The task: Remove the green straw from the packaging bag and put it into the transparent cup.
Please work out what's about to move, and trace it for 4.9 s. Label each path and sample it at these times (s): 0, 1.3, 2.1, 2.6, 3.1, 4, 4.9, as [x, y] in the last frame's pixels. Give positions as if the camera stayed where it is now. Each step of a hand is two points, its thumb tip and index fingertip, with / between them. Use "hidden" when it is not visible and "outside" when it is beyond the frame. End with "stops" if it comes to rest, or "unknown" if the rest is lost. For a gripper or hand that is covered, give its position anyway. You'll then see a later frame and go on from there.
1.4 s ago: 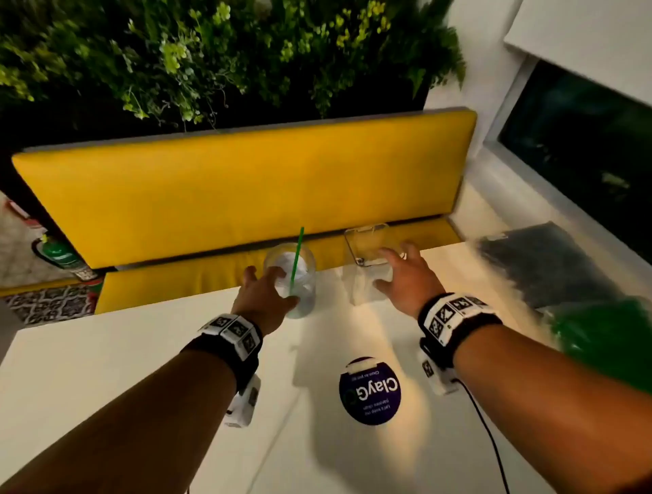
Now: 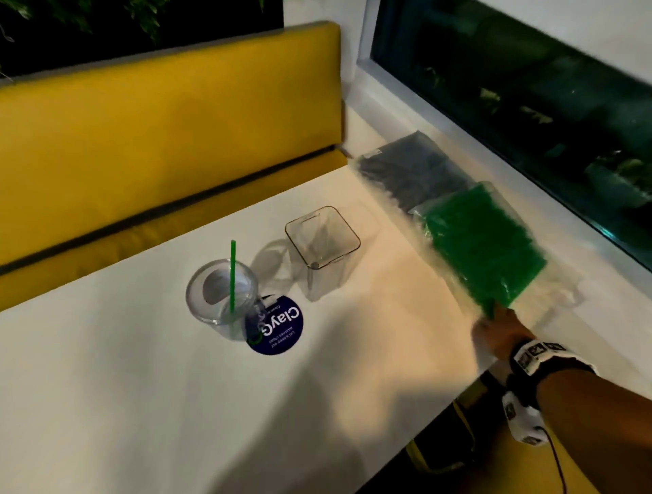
clear packaging bag for green straws: hidden hidden [318, 409] [314, 408] [332, 372] [337, 396] [333, 375]

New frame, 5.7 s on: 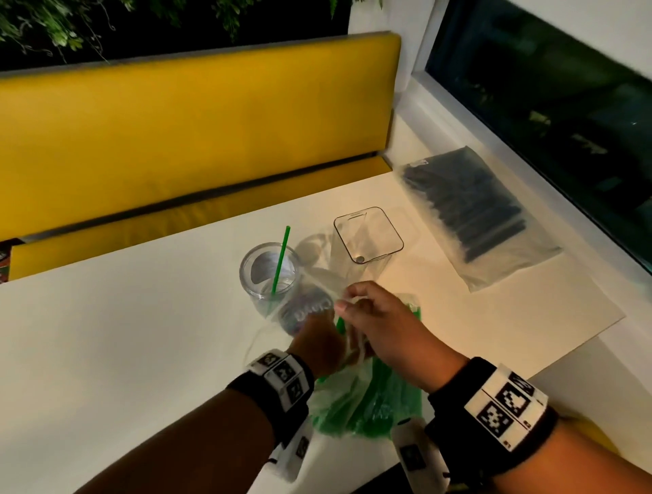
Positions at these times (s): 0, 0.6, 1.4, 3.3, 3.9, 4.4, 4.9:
clear packaging bag for green straws: [359, 377] [365, 370] [344, 384] [353, 398] [343, 395] stops
bunch of green straws: hidden [358, 331] [310, 323] [266, 261] [266, 261] [266, 261] hidden
bunch of green straws: hidden hidden hidden hidden [331, 322] [188, 193] [256, 234]
left hand: [354, 330]/[349, 328] [336, 340]/[332, 323] [324, 343]/[323, 344] unknown
right hand: [339, 298]/[339, 299] [381, 348]/[375, 317] [353, 303]/[363, 321] [357, 347]/[352, 341] [334, 308]/[330, 299] [342, 321]/[338, 313] [344, 331]/[338, 317]

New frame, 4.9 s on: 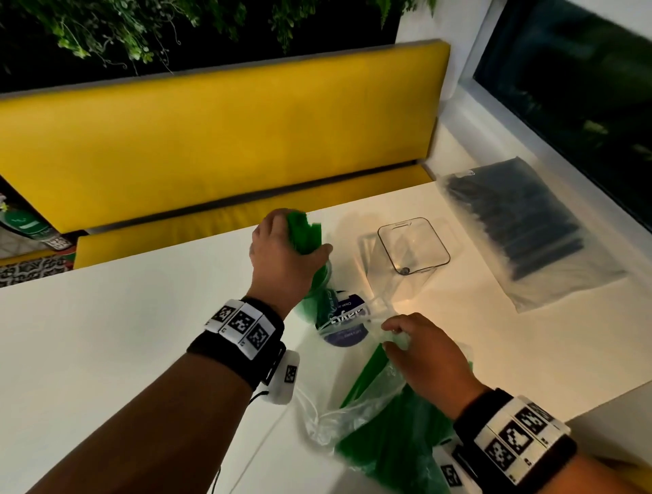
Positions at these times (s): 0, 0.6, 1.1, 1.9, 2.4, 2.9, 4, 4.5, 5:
clear packaging bag for green straws: [382, 413] [389, 412] [400, 421] [397, 413] [358, 401] [337, 392] [335, 377] [332, 380] [331, 382]
bunch of green straws: hidden hidden hidden [386, 348] [365, 338] [223, 205] [320, 245] hidden hidden
left hand: [333, 247]/[300, 218] [377, 350]/[389, 360] [394, 377]/[389, 375] [395, 372]/[399, 375] [365, 355]/[375, 345] [247, 185]/[251, 175] [336, 251]/[319, 187] [336, 247]/[326, 225] [329, 242]/[323, 238]
right hand: [385, 343]/[379, 327] [385, 347]/[373, 318] [406, 357]/[389, 338] [420, 333]/[410, 306] [392, 324]/[365, 310] [341, 294]/[339, 272] [333, 286]/[329, 281] stops

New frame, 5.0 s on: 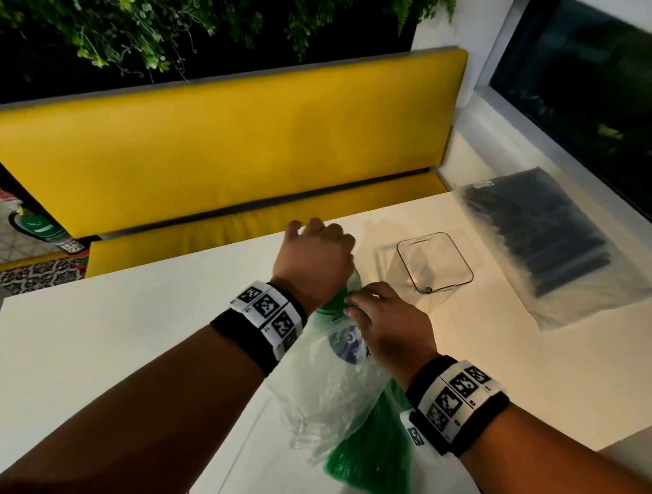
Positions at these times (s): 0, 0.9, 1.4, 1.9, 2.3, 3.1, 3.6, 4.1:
clear packaging bag for green straws: [349, 407] [374, 420] [378, 423] [382, 427] [367, 429] [354, 407] stops
bunch of green straws: hidden hidden [382, 373] [388, 377] [383, 364] [294, 236] hidden hidden
left hand: [348, 259]/[341, 254] [356, 371]/[370, 375] [397, 377]/[382, 354] [381, 382]/[380, 374] [396, 387]/[405, 378] [312, 217]/[311, 220] [368, 258]/[348, 204] [355, 251]/[354, 226]
right hand: [350, 307]/[347, 300] [377, 346]/[374, 362] unknown

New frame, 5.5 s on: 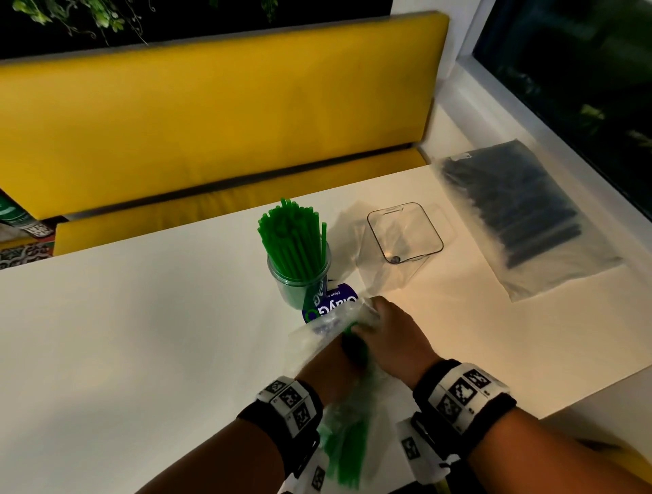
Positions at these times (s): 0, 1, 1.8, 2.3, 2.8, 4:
clear packaging bag for green straws: [346, 402] [337, 396] [332, 383] [325, 380] [325, 380] [355, 412]
bunch of green straws: [354, 349] [341, 337] [247, 201] hidden hidden hidden
left hand: [364, 362]/[363, 335] [359, 350]/[358, 347] [271, 185]/[265, 184] [343, 250]/[334, 198] [316, 247]/[319, 238] [352, 383]/[363, 387]
right hand: [348, 327]/[358, 307] [390, 312]/[365, 311] [323, 274]/[322, 268] [326, 273]/[324, 269] [323, 275]/[323, 271] [378, 375]/[371, 374]

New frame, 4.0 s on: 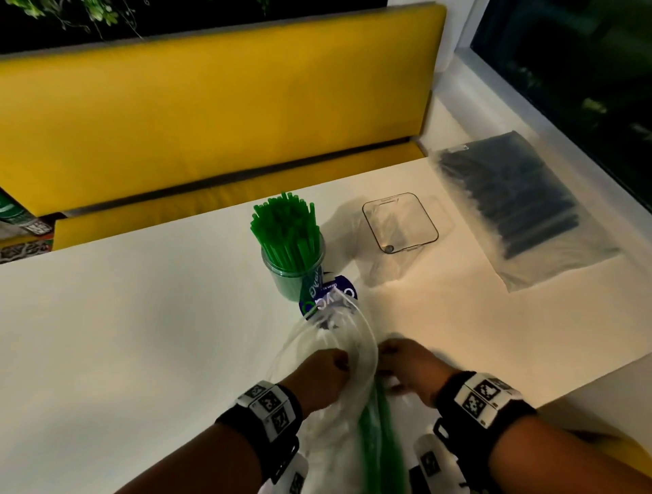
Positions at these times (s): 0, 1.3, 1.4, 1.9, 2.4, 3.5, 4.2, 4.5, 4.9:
clear packaging bag for green straws: [351, 402] [360, 360] [367, 356] [361, 372] [361, 368] [378, 383] stops
bunch of green straws: [379, 433] [345, 360] [344, 359] [352, 372] [341, 370] [223, 195] [229, 172] [249, 199] hidden
left hand: [348, 373]/[359, 378] [355, 344]/[360, 331] [352, 338]/[353, 329] [372, 333]/[375, 333] [350, 331]/[353, 334] [223, 146]/[223, 140] [232, 140]/[231, 142] [274, 183]/[268, 184] [311, 224]/[258, 144]
right hand: [374, 365]/[367, 365] [382, 332]/[385, 325] [395, 329]/[388, 322] [375, 352]/[366, 347] [376, 335]/[369, 330] [318, 275]/[315, 262] [310, 241]/[324, 258] [301, 250]/[317, 253] [296, 253]/[310, 248]

